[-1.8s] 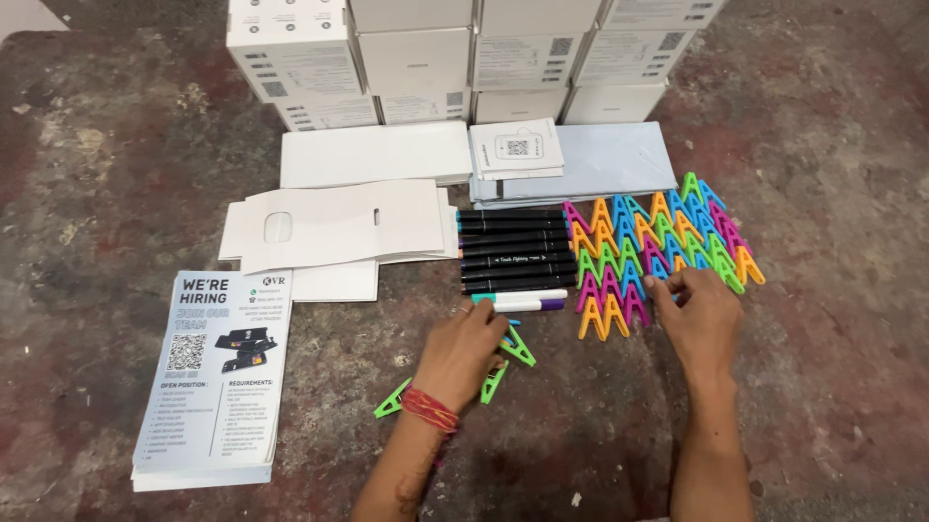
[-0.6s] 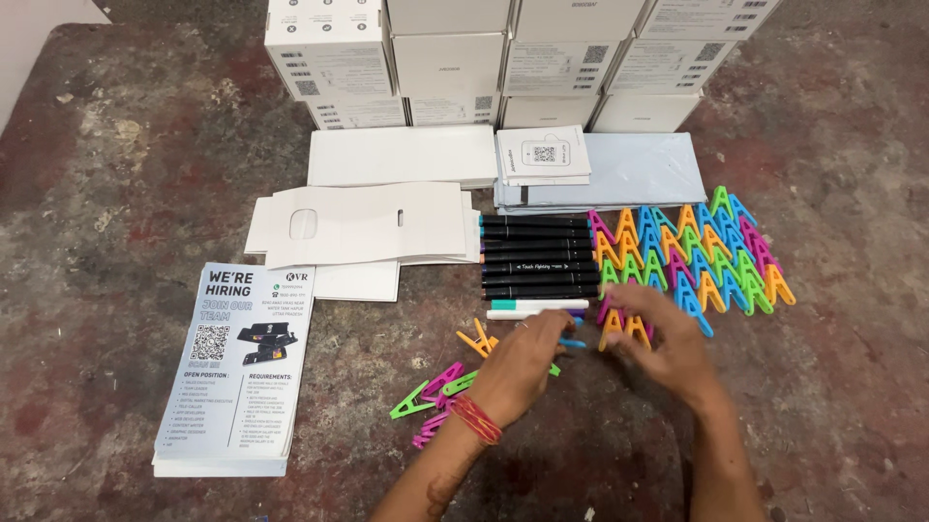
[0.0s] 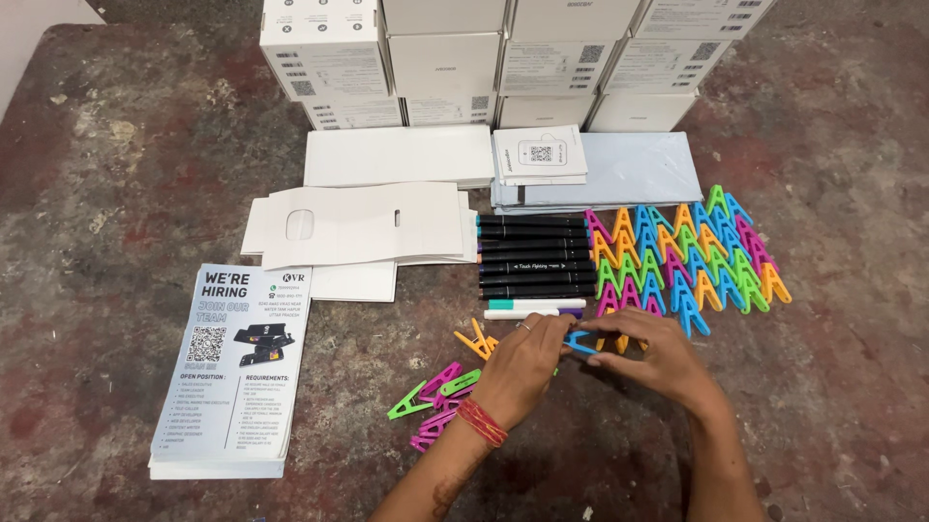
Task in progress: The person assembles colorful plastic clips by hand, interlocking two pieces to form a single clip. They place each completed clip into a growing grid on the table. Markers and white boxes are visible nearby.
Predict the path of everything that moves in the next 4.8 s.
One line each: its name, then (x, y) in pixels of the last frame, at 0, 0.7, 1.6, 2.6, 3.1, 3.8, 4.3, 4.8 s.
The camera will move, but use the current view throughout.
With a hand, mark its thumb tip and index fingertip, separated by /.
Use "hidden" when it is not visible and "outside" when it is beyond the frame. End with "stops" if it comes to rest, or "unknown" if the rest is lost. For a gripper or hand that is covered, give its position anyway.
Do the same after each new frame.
blue plastic clip: (581, 342) (743, 297) (716, 312) stops
green plastic clip: (549, 363) (549, 363) (579, 353) (560, 327) (567, 342) (570, 340) stops
left hand: (558, 349)/(567, 320) (531, 357)/(543, 344) (541, 362)/(565, 345) (562, 336)/(558, 314) (558, 351)/(561, 324) (575, 361)/(557, 331) (556, 343)/(552, 324) (555, 345)/(559, 325)
right hand: (592, 360)/(586, 322) (760, 315)/(768, 316) (720, 330)/(738, 338) (565, 350)/(569, 312) (556, 358)/(565, 329) (560, 356)/(568, 324) (569, 345)/(573, 326) (569, 340)/(573, 322)

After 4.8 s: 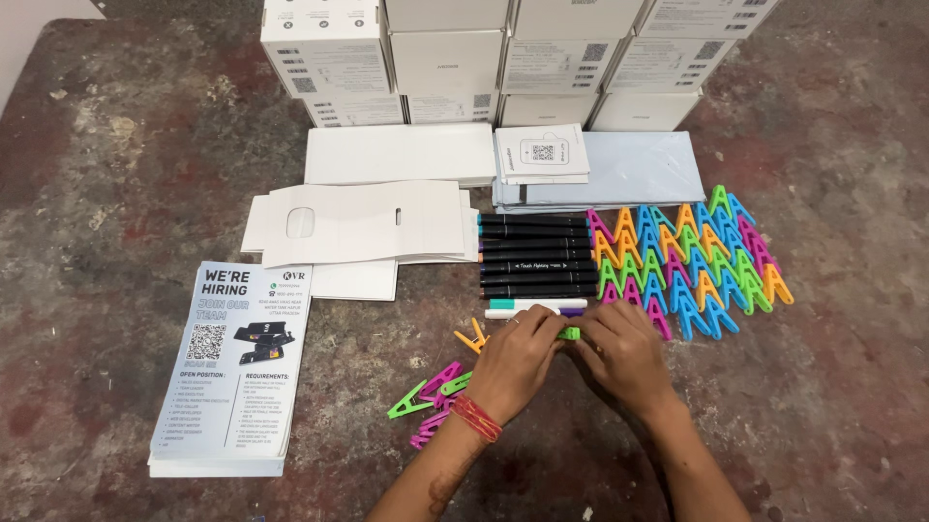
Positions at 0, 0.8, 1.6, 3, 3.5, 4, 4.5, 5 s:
green plastic clip: (570, 334) (563, 331) (608, 324) (752, 314) stops
orange plastic clip: (470, 338) (470, 338) (470, 338) (470, 338) (491, 338) (514, 338) (542, 339) (557, 351)
left hand: (556, 345)/(560, 325) (555, 342)/(559, 320) (568, 342)/(571, 311) (577, 354)/(588, 324) (518, 337)/(499, 319) (479, 347)/(484, 326) (544, 339)/(549, 322) (548, 353)/(560, 334)
right hand: (570, 340)/(574, 322) (562, 348)/(573, 320) (594, 335)/(612, 322) (753, 317)/(780, 319) (761, 321)/(768, 318) (778, 301)/(787, 306) (605, 323)/(614, 296) (571, 350)/(571, 325)

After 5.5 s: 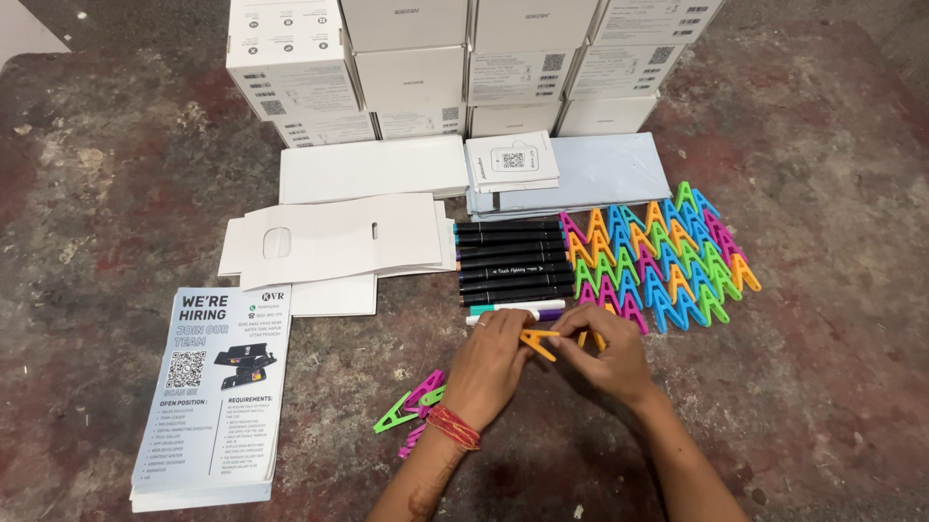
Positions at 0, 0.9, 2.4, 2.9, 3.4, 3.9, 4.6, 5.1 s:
orange plastic clip: (539, 342) (647, 268) (734, 302) (731, 305) stops
green plastic clip: (494, 392) (494, 392) (494, 392) (511, 384) (506, 356) (498, 340) (503, 332) (517, 336)
orange plastic clip: hidden hidden hidden (508, 365) hidden hidden (524, 330) (520, 344)
left hand: (528, 350)/(526, 321) (527, 347)/(514, 329) (516, 362)/(506, 339) (499, 347)/(498, 331) (508, 341)/(505, 326) (523, 336)/(516, 317) (508, 341)/(510, 321) (525, 356)/(510, 316)
right hand: (557, 339)/(563, 330) (657, 282)/(673, 265) (732, 305)/(750, 303) (691, 282)/(709, 271) (523, 365)/(521, 332) (533, 352)/(530, 335) (539, 340)/(536, 320) (553, 326)/(549, 318)

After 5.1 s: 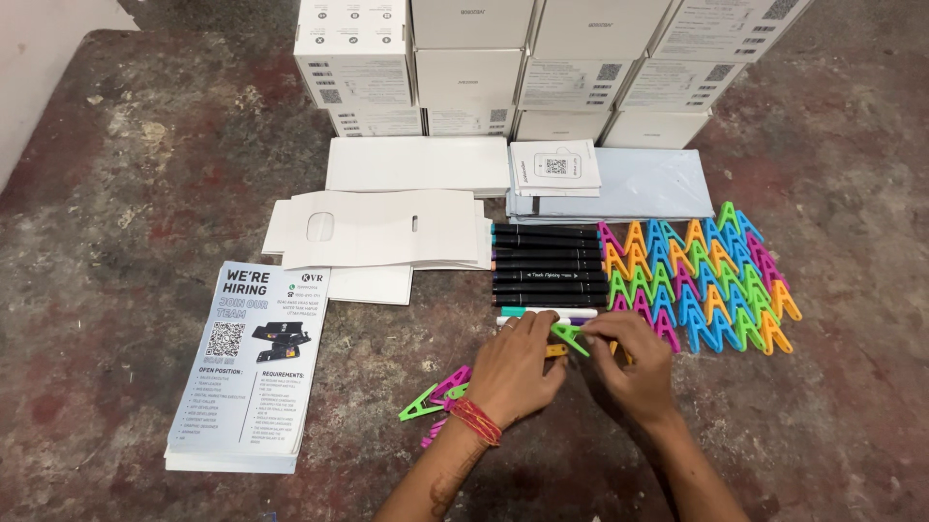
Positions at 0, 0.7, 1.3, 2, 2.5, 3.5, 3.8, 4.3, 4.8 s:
left hand: (559, 362)/(548, 321) (559, 347)/(564, 319) (544, 342)/(551, 327) (541, 347)/(550, 330) (538, 348)/(546, 333) (542, 345)/(543, 324) (551, 347)/(548, 310) (540, 341)/(551, 318) (548, 336)/(552, 319)
right hand: (590, 336)/(586, 327) (564, 355)/(571, 330) (570, 350)/(574, 327) (566, 350)/(573, 318) (564, 353)/(568, 316) (564, 353)/(572, 310) (566, 347)/(576, 307) (565, 348)/(567, 323) (571, 344)/(585, 311)

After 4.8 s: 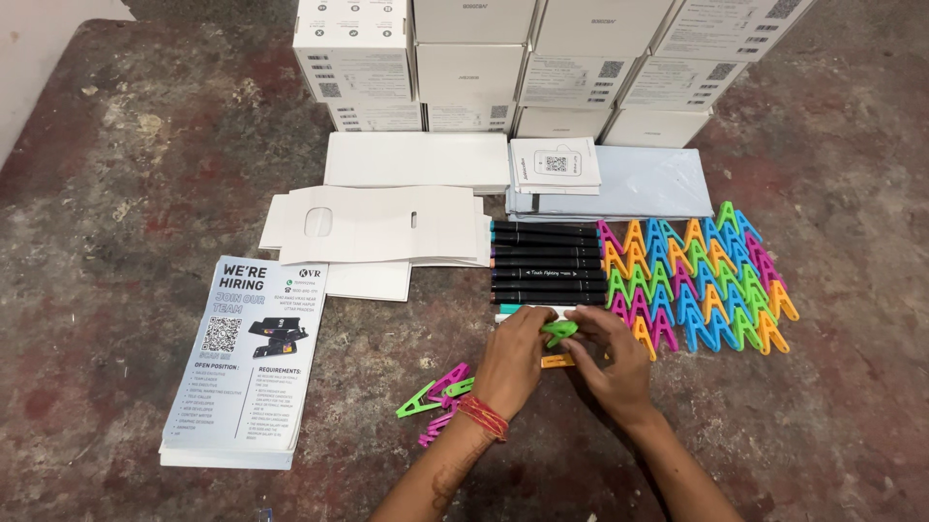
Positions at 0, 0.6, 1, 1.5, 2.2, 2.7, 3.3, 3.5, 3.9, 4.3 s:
green plastic clip: (559, 331) (576, 335) (585, 325) (564, 320) (833, 320) (807, 335) (786, 320) (787, 316) (795, 321) (795, 321)
orange plastic clip: (557, 361) (557, 361) (557, 361) (557, 361) hidden hidden (593, 353) (595, 349) (578, 339) (570, 328)
left hand: (544, 333)/(548, 317) (562, 344)/(558, 328) (562, 336)/(565, 321) (563, 332)/(548, 312) (582, 375)/(594, 348) (575, 370)/(582, 349) (576, 366)/(581, 347) (577, 366)/(582, 346) (577, 342)/(567, 320) (572, 340)/(554, 297)
right hand: (566, 342)/(581, 308) (578, 341)/(565, 312) (573, 341)/(576, 304) (573, 337)/(574, 310) (825, 338)/(846, 333) (798, 344)/(815, 340) (795, 334)/(797, 321) (793, 331)/(799, 318) (786, 309)/(801, 296) (575, 354)/(569, 318)

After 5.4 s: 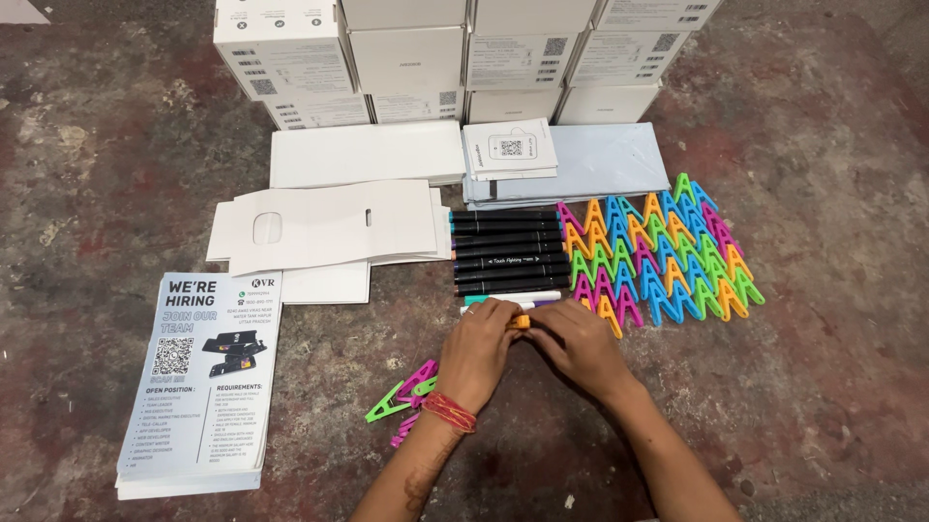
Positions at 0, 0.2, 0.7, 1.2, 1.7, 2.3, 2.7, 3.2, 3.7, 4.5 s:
left hand: (518, 331)/(515, 314) (516, 332)/(509, 313) (512, 327)/(507, 312) (518, 335)/(508, 315) (512, 333)/(510, 299) (514, 322)/(509, 294) (510, 318)/(506, 292) (506, 323)/(511, 295) (514, 334)/(515, 307) (513, 333)/(510, 309)
right hand: (529, 333)/(530, 314) (527, 332)/(530, 309) (522, 336)/(524, 308) (528, 337)/(520, 309) (529, 331)/(527, 307) (521, 337)/(522, 304) (527, 336)/(521, 296) (533, 324)/(535, 280) (539, 325)/(533, 288) (531, 334)/(528, 287)

